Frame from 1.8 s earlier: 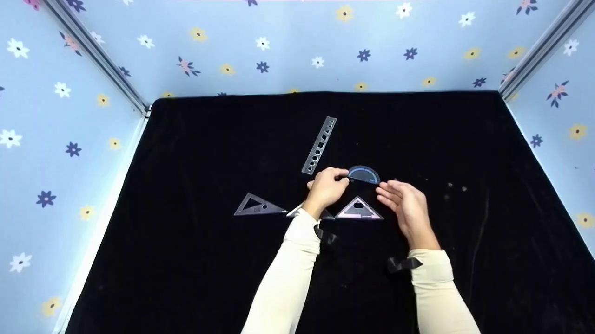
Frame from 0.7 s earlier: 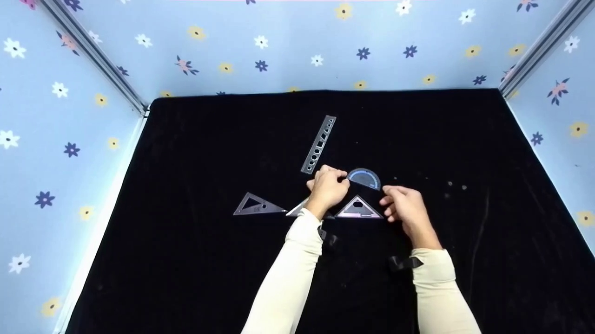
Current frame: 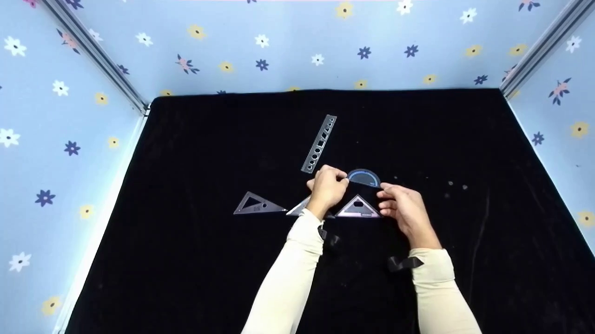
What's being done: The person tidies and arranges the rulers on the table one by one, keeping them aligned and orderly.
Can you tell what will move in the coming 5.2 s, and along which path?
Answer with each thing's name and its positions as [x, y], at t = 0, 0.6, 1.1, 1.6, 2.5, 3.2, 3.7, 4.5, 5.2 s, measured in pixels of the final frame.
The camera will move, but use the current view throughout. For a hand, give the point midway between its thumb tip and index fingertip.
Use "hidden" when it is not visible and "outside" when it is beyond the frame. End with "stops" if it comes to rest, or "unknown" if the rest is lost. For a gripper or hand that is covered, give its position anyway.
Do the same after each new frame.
blue semicircular protractor: [364, 178] [364, 177] [364, 178] [365, 177] [368, 179] [374, 181] [382, 187] [389, 194] [393, 200]
left hand: [341, 175] [340, 174] [340, 174] [341, 173] [342, 180] [348, 181] [356, 188] [364, 195] [367, 200]
right hand: [375, 182] [374, 181] [374, 182] [375, 181] [379, 179] [385, 182] [393, 189] [401, 195] [405, 199]

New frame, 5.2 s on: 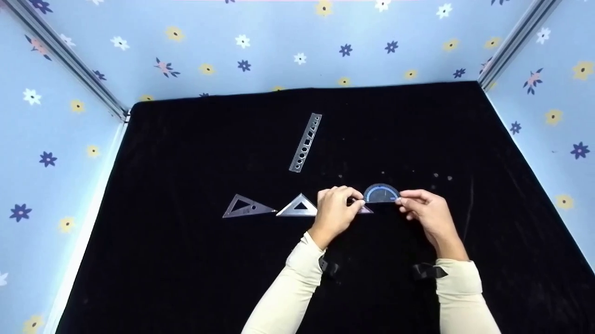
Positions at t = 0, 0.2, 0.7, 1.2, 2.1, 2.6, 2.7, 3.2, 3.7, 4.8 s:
blue semicircular protractor: [381, 194] [381, 194] [384, 193] [389, 196] [390, 200] stops
left hand: [355, 196] [356, 194] [359, 196] [364, 201] [365, 207] stops
right hand: [393, 193] [393, 193] [396, 191] [400, 192] [402, 195] [402, 196] [402, 197] [404, 196] stops

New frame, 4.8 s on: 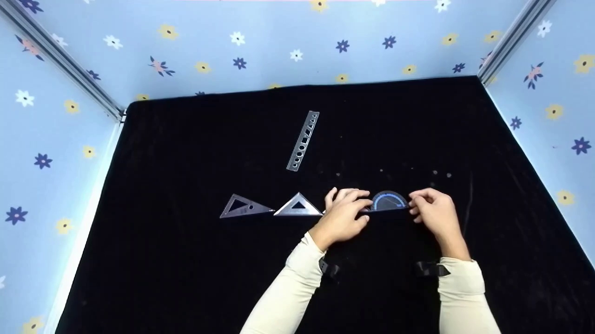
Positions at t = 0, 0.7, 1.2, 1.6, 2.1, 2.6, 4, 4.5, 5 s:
left hand: [363, 205] [360, 200] [348, 190] [325, 178] [306, 173] [297, 173] stops
right hand: [405, 193] [405, 193] [404, 192] [404, 193] [405, 193] [404, 192] [403, 191] [390, 179] [372, 168]

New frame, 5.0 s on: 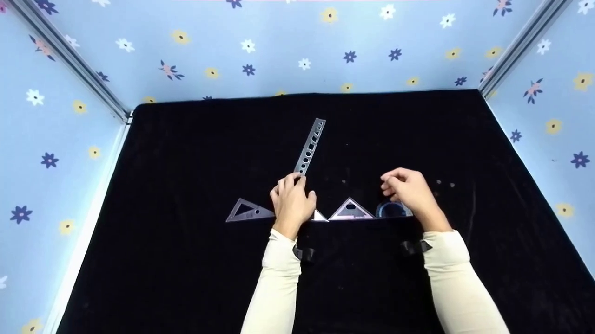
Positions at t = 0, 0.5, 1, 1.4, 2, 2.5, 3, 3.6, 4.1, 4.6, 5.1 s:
right hand: [378, 176] [360, 160] [349, 153] [344, 150] [346, 148] [339, 131] [327, 130] [331, 126] stops

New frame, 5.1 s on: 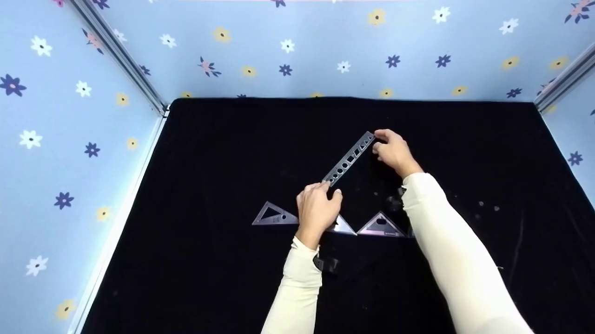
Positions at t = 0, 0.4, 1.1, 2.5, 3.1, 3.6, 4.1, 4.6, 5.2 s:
straight stencil ruler: [349, 160] [349, 160] [351, 160] [360, 164] [366, 166] [370, 167] [374, 168] [374, 165] [381, 169]
right hand: [368, 136] [371, 136] [377, 136] [387, 140] [393, 144] [399, 145] [404, 146] [406, 145] [415, 153]

